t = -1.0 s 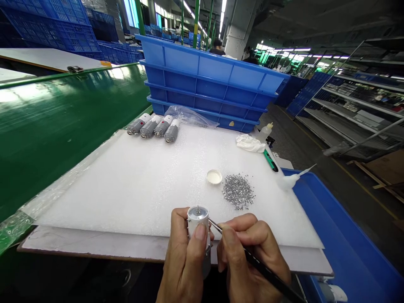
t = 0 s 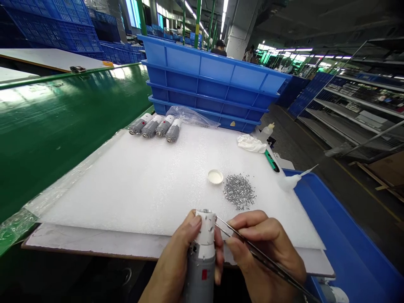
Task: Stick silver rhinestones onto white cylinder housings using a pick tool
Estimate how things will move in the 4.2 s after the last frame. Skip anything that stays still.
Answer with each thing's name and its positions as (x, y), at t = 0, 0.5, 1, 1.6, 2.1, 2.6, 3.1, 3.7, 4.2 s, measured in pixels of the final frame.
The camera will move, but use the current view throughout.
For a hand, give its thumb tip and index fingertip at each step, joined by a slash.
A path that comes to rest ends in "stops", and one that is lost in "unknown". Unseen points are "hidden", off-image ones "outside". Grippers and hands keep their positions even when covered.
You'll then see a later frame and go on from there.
white and gray cylinder housing: (202, 257) (210, 267) (210, 267) (210, 267) (208, 265) (207, 267) (210, 266) (211, 267) (207, 261)
black metal tweezers: (265, 258) (273, 265) (271, 264) (272, 265) (286, 265) (279, 266) (270, 261) (270, 232) (284, 243)
left hand: (201, 214)/(218, 243) (211, 218)/(234, 269) (216, 223)/(231, 267) (219, 221)/(231, 272) (213, 221)/(229, 278) (209, 220)/(232, 269) (214, 223)/(228, 266) (216, 225)/(231, 264) (210, 216)/(228, 253)
right hand: (229, 236)/(243, 244) (232, 246)/(242, 249) (232, 247)/(242, 251) (236, 243)/(241, 253) (241, 241)/(252, 252) (235, 241)/(245, 250) (233, 237)/(236, 248) (232, 233)/(246, 239) (243, 231)/(255, 235)

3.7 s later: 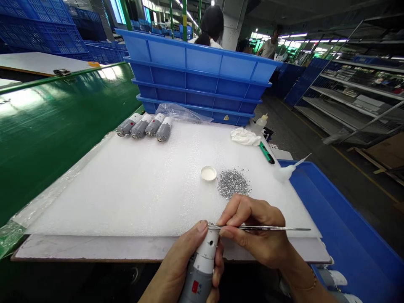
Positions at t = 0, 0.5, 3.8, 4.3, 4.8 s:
white and gray cylinder housing: (202, 267) (197, 261) hidden hidden (205, 242)
black metal tweezers: (259, 228) (273, 239) (296, 219) (281, 213) (278, 263)
left hand: (208, 223)/(223, 262) (201, 215)/(219, 252) unknown
right hand: (221, 232)/(234, 237) (232, 228)/(243, 233) (263, 207)/(265, 213) (254, 202)/(256, 207) (247, 244)/(248, 249)

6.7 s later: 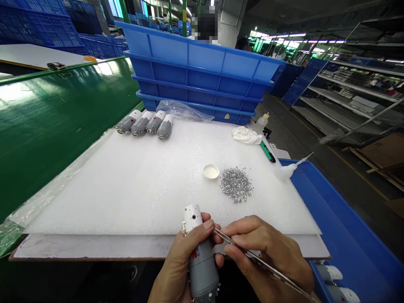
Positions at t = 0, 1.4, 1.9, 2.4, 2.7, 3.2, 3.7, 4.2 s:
white and gray cylinder housing: (200, 252) hidden (190, 247) (190, 250) (183, 246) (184, 247) (183, 246) (184, 244)
black metal tweezers: (264, 265) (249, 171) (231, 166) (233, 166) (246, 179) (242, 257) (256, 229) (251, 177)
right hand: (232, 245)/(231, 254) (222, 172)/(230, 180) (211, 168)/(219, 174) (212, 168)/(220, 174) (213, 179)/(222, 186) (213, 235)/(210, 251) (214, 227)/(224, 238) (218, 180)/(229, 188)

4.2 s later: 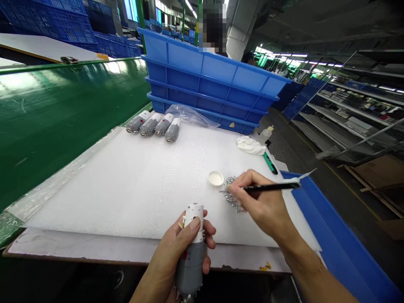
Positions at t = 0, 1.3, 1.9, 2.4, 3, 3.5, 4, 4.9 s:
white and gray cylinder housing: (192, 250) (199, 257) (205, 251) (211, 250) (212, 250) (213, 249) (205, 241) (195, 237)
black metal tweezers: (261, 188) (253, 190) (291, 247) (292, 256) (290, 259) (290, 258) (287, 259) (279, 261)
left hand: (201, 214)/(209, 215) (201, 221)/(214, 219) (201, 217)/(220, 227) (214, 219)/(218, 223) (216, 224)/(218, 226) (217, 226)/(217, 226) (211, 227)/(210, 224) (208, 226)/(200, 228)
right hand: (227, 187)/(238, 196) (228, 180)/(234, 190) (249, 219)/(256, 237) (249, 223)/(253, 241) (244, 224)/(249, 243) (245, 222)/(251, 244) (243, 225)/(250, 247) (237, 229)/(244, 251)

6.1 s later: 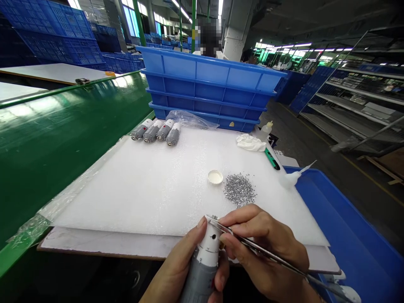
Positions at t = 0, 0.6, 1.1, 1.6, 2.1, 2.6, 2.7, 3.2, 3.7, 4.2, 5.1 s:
white and gray cylinder housing: (205, 262) (208, 264) (208, 258) (203, 250) (200, 234) (200, 244) (200, 246) (200, 249) (202, 249) (201, 248) (197, 246)
black metal tweezers: (263, 251) (272, 241) (288, 229) (256, 209) (273, 254) (266, 260) (266, 261) (258, 266) (274, 248) (243, 173) (244, 177)
left hand: (207, 219)/(220, 277) (211, 220)/(233, 260) (213, 215)/(230, 239) (211, 216)/(223, 230) (220, 212)/(211, 209) (216, 213)/(213, 209) (214, 214)/(213, 210) (213, 221)/(208, 218) (215, 218)/(212, 213) (205, 218)/(213, 213) (199, 216)/(206, 227)
right hand: (228, 236)/(233, 241) (229, 235)/(234, 240) (248, 216)/(255, 221) (233, 200)/(236, 205) (238, 230)/(236, 235) (234, 244)/(233, 249) (234, 244)/(234, 249) (231, 246)/(229, 255) (234, 232)/(239, 239) (223, 171)/(232, 179) (223, 174)/(231, 181)

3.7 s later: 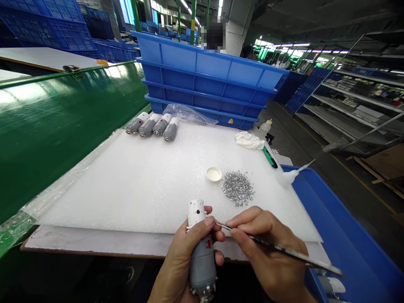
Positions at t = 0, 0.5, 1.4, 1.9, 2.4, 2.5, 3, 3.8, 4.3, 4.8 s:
white and gray cylinder housing: (201, 248) (200, 247) (196, 245) (196, 235) (198, 235) (198, 235) (195, 233) (192, 228) (194, 255) (202, 265)
black metal tweezers: (276, 247) (244, 171) (244, 174) (266, 236) (263, 237) (263, 237) (261, 242) (261, 228) (285, 253) (267, 263)
left hand: (215, 216)/(211, 211) (205, 217)/(212, 211) (199, 215)/(205, 225) (207, 216)/(199, 219) (210, 215)/(198, 217) (209, 215)/(198, 217) (201, 217)/(193, 213) (205, 217)/(193, 217) (200, 212)/(211, 239) (211, 219)/(223, 274)
right hand: (235, 231)/(241, 238) (223, 168)/(232, 177) (223, 171)/(231, 179) (234, 216)/(241, 231) (232, 217)/(238, 231) (232, 217)/(237, 231) (232, 220)/(237, 235) (229, 215)/(236, 232) (239, 232)/(249, 240) (232, 243)/(239, 250)

